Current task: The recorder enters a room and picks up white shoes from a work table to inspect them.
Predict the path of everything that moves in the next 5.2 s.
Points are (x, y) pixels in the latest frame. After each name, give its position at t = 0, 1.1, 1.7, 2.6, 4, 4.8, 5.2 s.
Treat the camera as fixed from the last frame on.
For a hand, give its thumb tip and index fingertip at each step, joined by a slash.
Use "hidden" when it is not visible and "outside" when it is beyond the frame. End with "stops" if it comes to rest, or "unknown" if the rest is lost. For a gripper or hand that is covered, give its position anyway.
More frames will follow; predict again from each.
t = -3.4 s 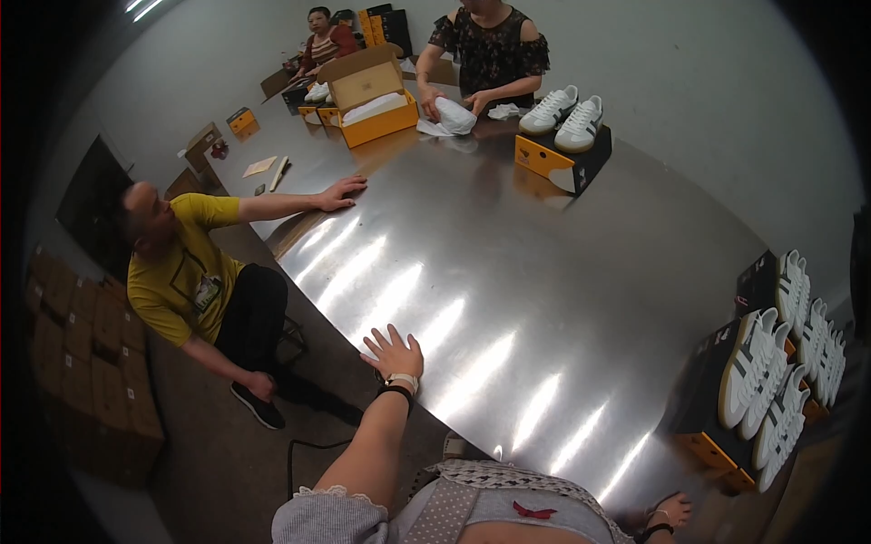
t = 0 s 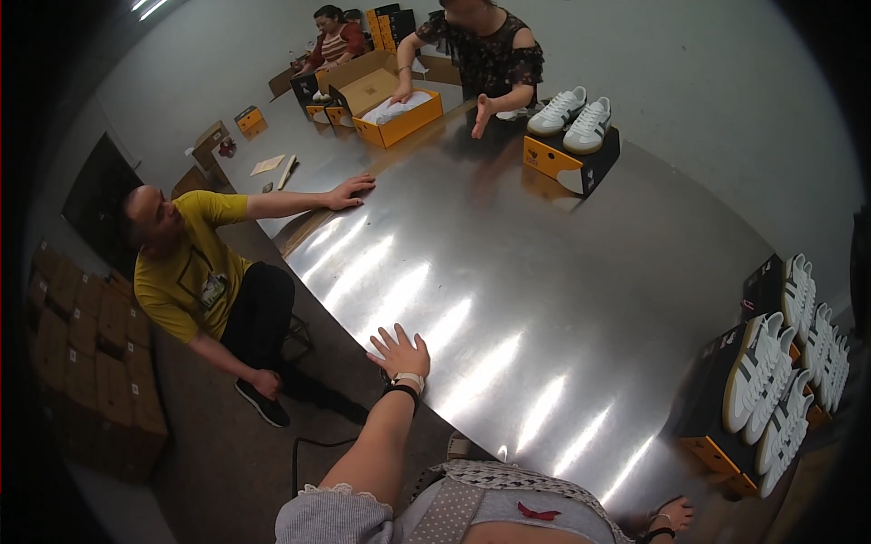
white sneaker with gray stripes and gum sole: (750, 371) (750, 371) (750, 371) (750, 371) (741, 346) (720, 342) (718, 348)
right hand: (681, 505)/(689, 503) (681, 505)/(689, 503) (681, 505)/(689, 503) (682, 504)/(688, 503) (744, 347)/(773, 350) (715, 378)/(759, 364) (716, 379)/(763, 358)

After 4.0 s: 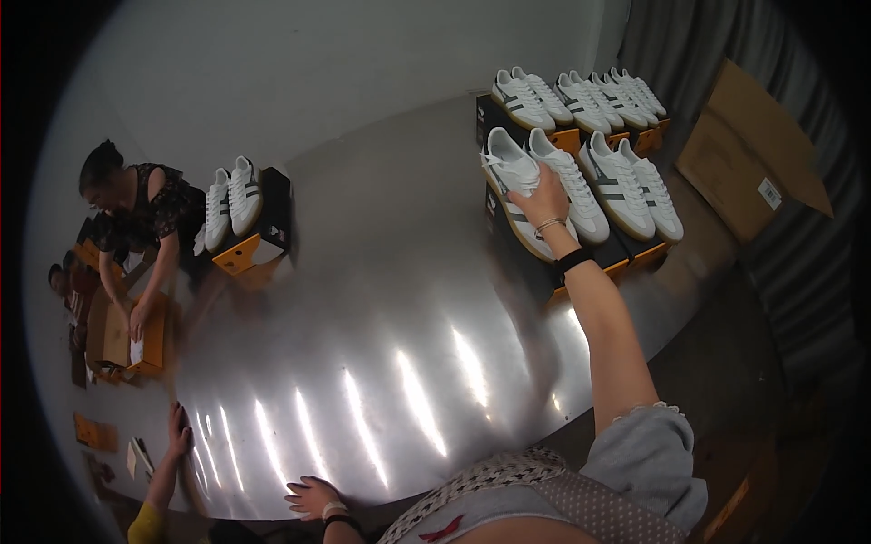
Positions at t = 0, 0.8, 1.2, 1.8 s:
white sneaker with gray stripes and gum sole: (519, 190) (482, 225) (484, 232) (486, 247)
right hand: (512, 198)/(541, 167) (493, 270)/(508, 223) (492, 271)/(505, 214) (518, 287)/(530, 201)

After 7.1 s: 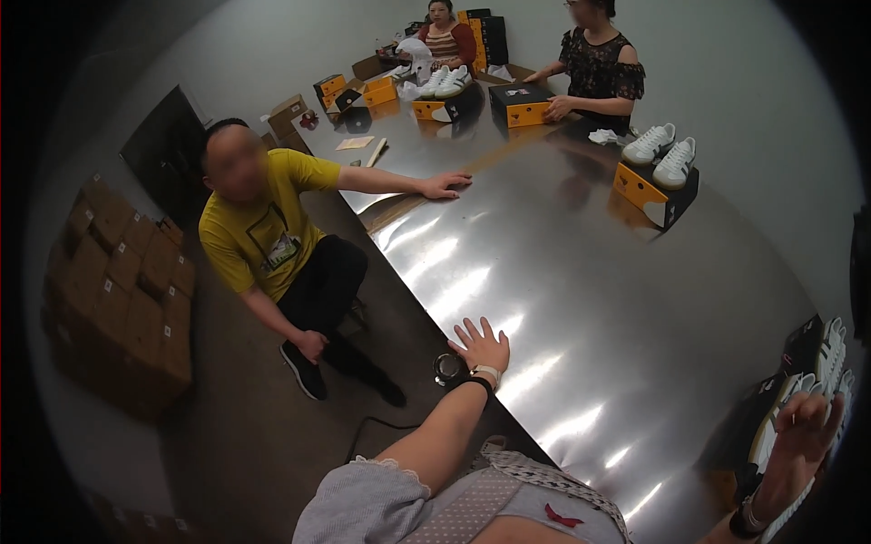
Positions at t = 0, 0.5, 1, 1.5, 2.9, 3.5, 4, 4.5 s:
right hand: (795, 474)/(819, 399) (709, 513)/(717, 516) outside outside outside outside outside outside

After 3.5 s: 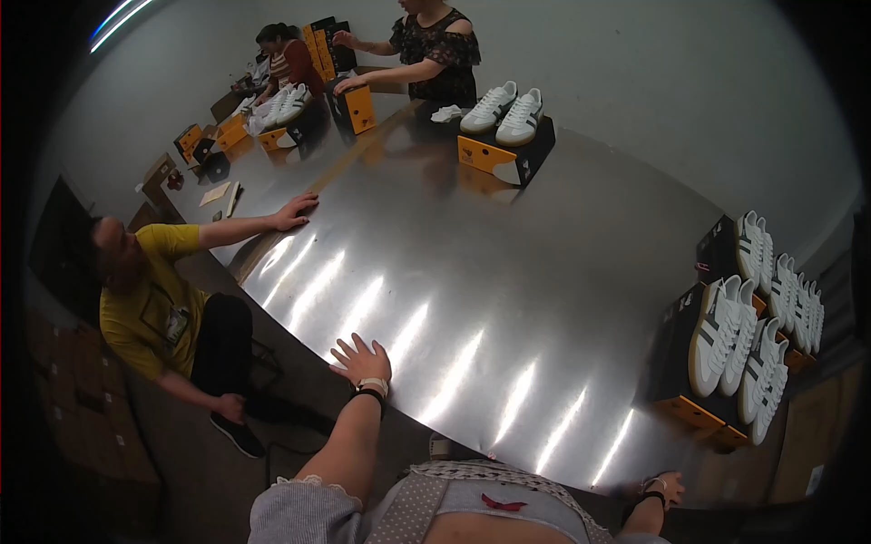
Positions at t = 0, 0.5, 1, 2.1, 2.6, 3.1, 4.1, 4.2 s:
right hand: (674, 476)/(677, 481) (677, 474)/(678, 486) (678, 477)/(679, 488) (677, 475)/(679, 483) (678, 475)/(677, 489) (675, 473)/(677, 481) (713, 311)/(741, 304) (717, 315)/(743, 308)

